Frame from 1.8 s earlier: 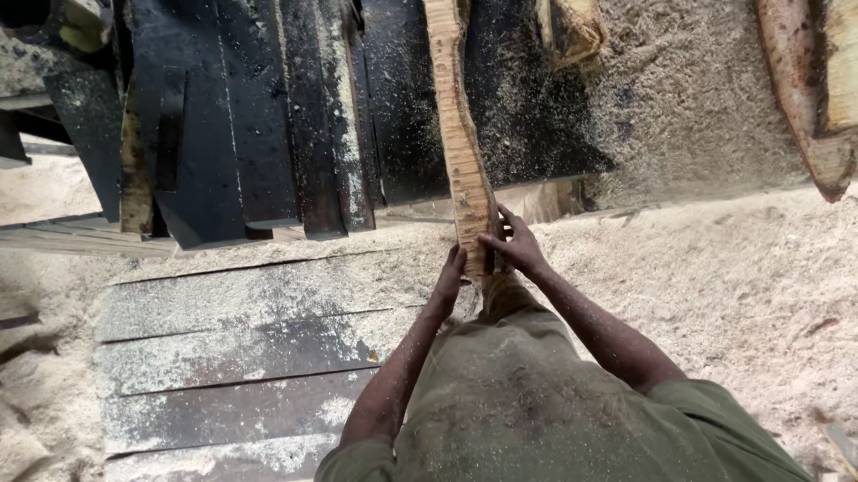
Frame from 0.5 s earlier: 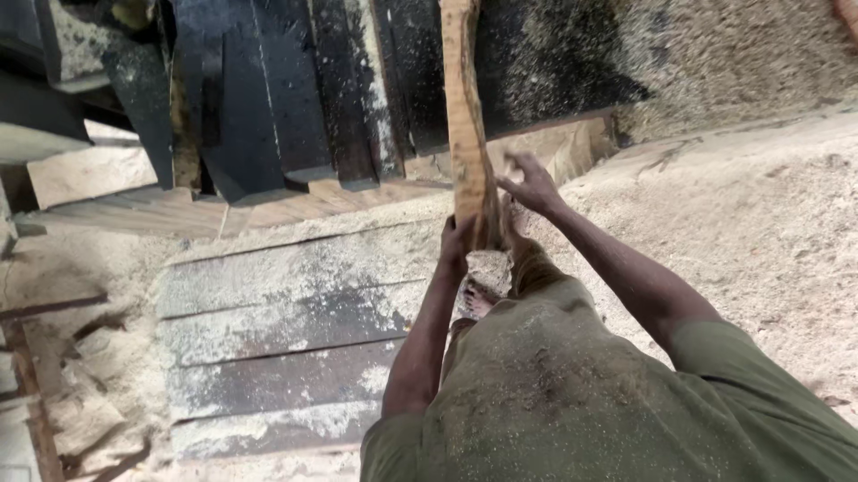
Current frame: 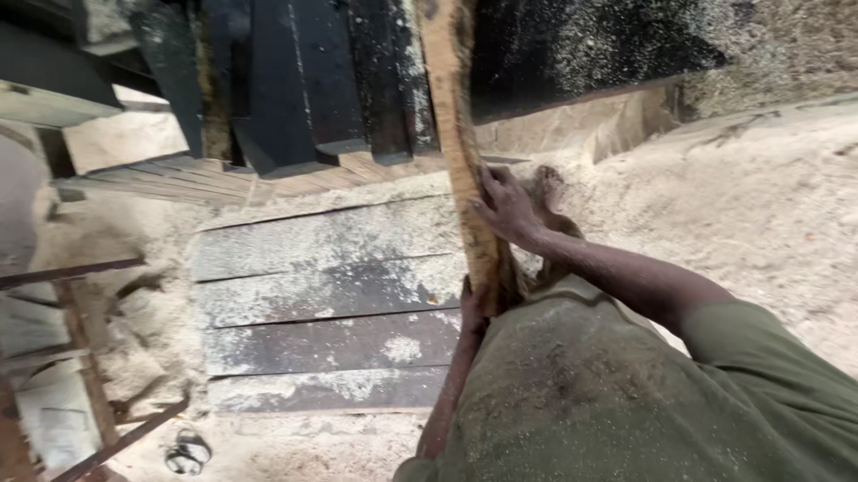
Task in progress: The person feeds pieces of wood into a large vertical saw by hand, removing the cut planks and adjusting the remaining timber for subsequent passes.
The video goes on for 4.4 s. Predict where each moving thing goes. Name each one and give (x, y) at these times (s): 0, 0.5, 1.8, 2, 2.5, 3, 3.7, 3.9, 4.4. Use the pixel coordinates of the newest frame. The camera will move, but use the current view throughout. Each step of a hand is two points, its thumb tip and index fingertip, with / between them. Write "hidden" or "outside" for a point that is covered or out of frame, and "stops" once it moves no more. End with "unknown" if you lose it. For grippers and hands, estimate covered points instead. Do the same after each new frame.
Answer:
wavy bark-edged timber slab: (463, 147) (454, 112) (443, 32) (445, 43) (455, 68) (457, 42) (456, 30) (457, 32) (453, 3)
left hand: (485, 274)/(480, 259) (467, 214)/(465, 204) (463, 132)/(455, 108) (458, 112)/(448, 77) (457, 107)/(447, 79) (420, 77)/(404, 51) (385, 110)/(353, 91) (385, 113)/(355, 96) (384, 122)/(357, 105)
right hand: (472, 203)/(485, 164) (448, 135)/(465, 82) (448, 75)/(469, 35) (449, 50)/(468, 9) (473, 92)/(480, 64) (490, 55)/(480, 40) (499, 84)/(491, 66) (500, 82)/(492, 65) (501, 13)/(480, 5)

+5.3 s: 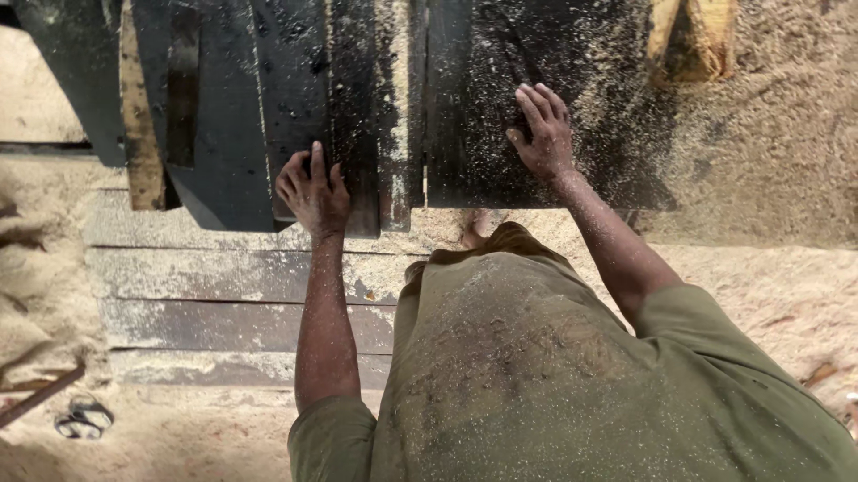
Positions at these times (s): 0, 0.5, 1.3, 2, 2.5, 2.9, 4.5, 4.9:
wavy bark-edged timber slab: (504, 82) (540, 98) (449, 260) (428, 217) (431, 215) (429, 202) (429, 76) hidden
thick pale yellow timber slab: (692, 40) (692, 40) hidden hidden hidden hidden hidden (510, 214)
left hand: (336, 165)/(318, 145) (329, 162)/(312, 141) (455, 347)/(447, 318) (432, 286)/(423, 267) (438, 271)/(413, 243) (426, 276)/(426, 259) (402, 197)/(372, 184) (476, 252)/(477, 232)
right hand: (512, 130)/(520, 91) (521, 45)/(546, 9) (428, 285)/(462, 252) (415, 206)/(435, 172) (423, 206)/(439, 172) (436, 241)/(452, 208) unknown

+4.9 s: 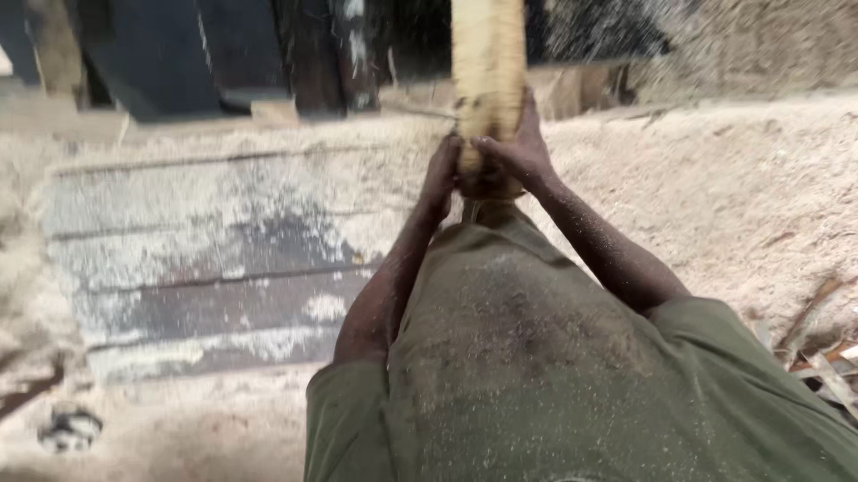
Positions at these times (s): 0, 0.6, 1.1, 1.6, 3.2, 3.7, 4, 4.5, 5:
thick pale yellow timber slab: (488, 87) (416, 157) (375, 54) (381, 62) hidden hidden hidden outside outside
left hand: (456, 142)/(457, 133) (431, 200)/(423, 194) (409, 115)/(375, 94) (424, 107)/(382, 66) (289, 4)/outside (297, 22)/(252, 6) (288, 8)/outside (286, 18)/outside (285, 24)/(247, 8)
right hand: (478, 140)/(523, 81) (418, 143)/(445, 93) (378, 20)/outside (407, 28)/outside unknown

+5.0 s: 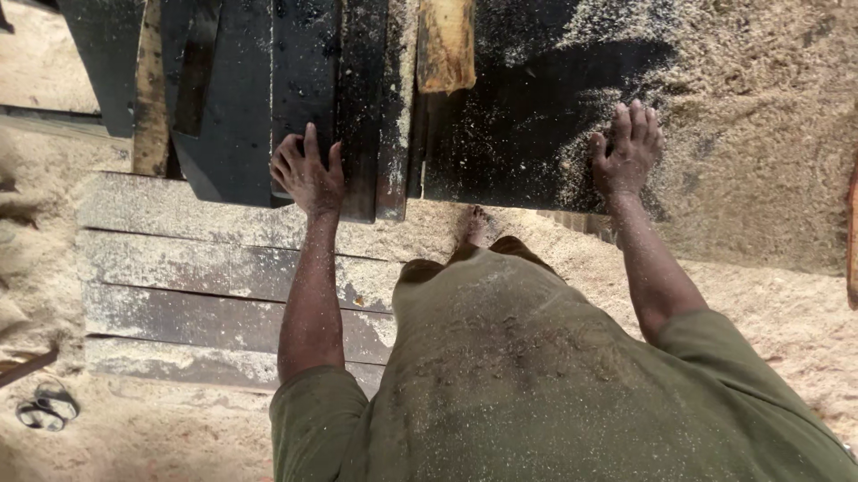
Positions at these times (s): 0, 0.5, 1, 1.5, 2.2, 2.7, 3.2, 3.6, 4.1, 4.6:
thick pale yellow timber slab: (446, 44) (446, 44) (446, 44) (446, 44) (468, 232) (414, 220) (420, 183) (424, 168) (433, 115) (412, 50)
left hand: (338, 136)/(310, 119) (341, 133)/(310, 117) (339, 136)/(311, 120) (339, 140)/(311, 124) (456, 291)/(444, 267) (416, 254)/(399, 241) (430, 206)/(406, 179) (420, 242)/(411, 213) (425, 166)/(421, 134) (410, 160)/(365, 124)
right hand: (596, 124)/(623, 97) (595, 124)/(625, 96) (596, 126)/(624, 99) (599, 62)/(661, 23) (461, 256)/(492, 224) (396, 186)/(441, 141) (397, 122)/(443, 79) (428, 206)/(446, 176) (436, 124)/(451, 92) (531, 157)/(563, 118)

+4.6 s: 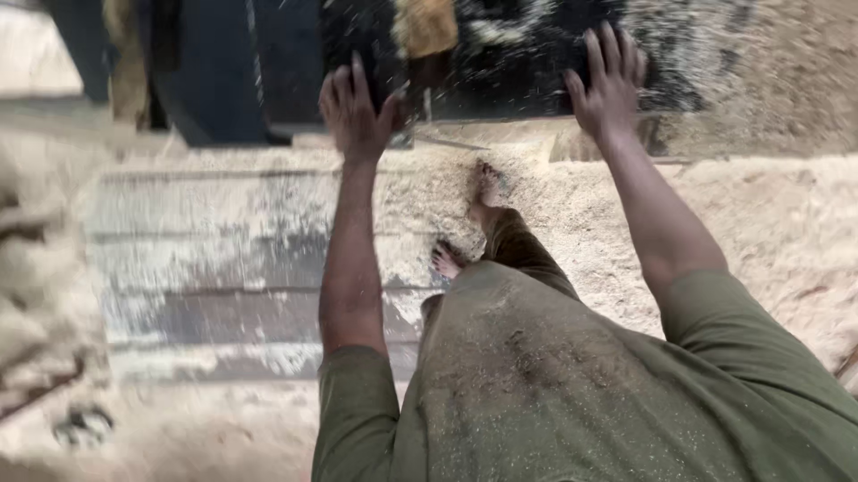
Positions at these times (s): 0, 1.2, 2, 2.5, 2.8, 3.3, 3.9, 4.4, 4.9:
straight yellow sawn timber: hidden outside (670, 153) (631, 147) (638, 146) (639, 141) (589, 146) (552, 161) (483, 233)
left hand: (412, 78)/(357, 37) (350, 118)/(333, 101) (392, 92)/(362, 69) (426, 299)/(409, 279) (429, 436)/(425, 431) (418, 435)/(419, 429) (524, 219)/(506, 196) (542, 209)/(514, 187) (477, 303)/(474, 294)
right hand: (547, 63)/(578, 8) outside (618, 240)/(663, 225) (588, 197)/(659, 156) (600, 197)/(671, 155) (599, 196)/(670, 153) (561, 191)/(576, 164) (525, 227)/(544, 189) (486, 277)/(504, 231)

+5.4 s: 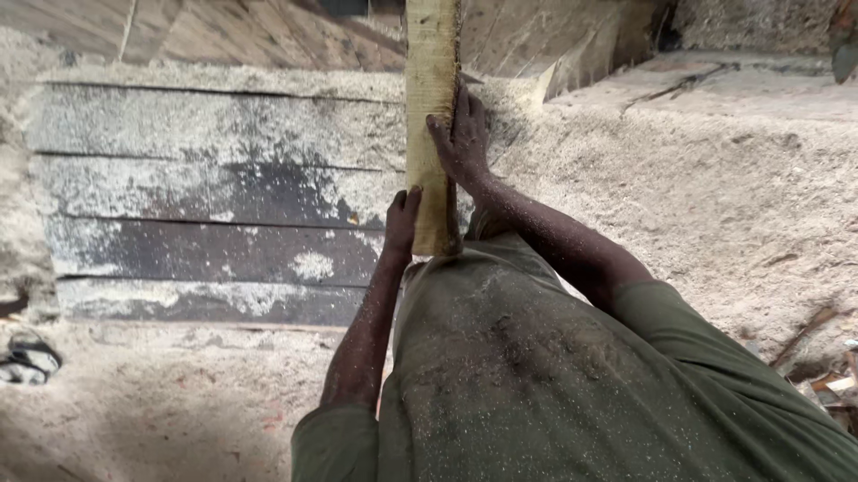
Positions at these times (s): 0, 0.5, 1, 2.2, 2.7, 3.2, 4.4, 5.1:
straight yellow sawn timber: (433, 127) (437, 90) (434, 69) outside outside outside hidden hidden
reddish tapered wood slab: (845, 37) (845, 37) (845, 37) (845, 37) (845, 37) outside (504, 35) outside
left hand: (416, 188)/(421, 197) (422, 155)/(426, 165) (420, 81)/(391, 70) outside outside outside (490, 127)/(468, 107) (440, 43)/outside
right hand: (425, 117)/(459, 76) (427, 60)/(462, 18) (429, 15)/outside outside outside (825, 27)/outside (489, 83)/(488, 73) outside

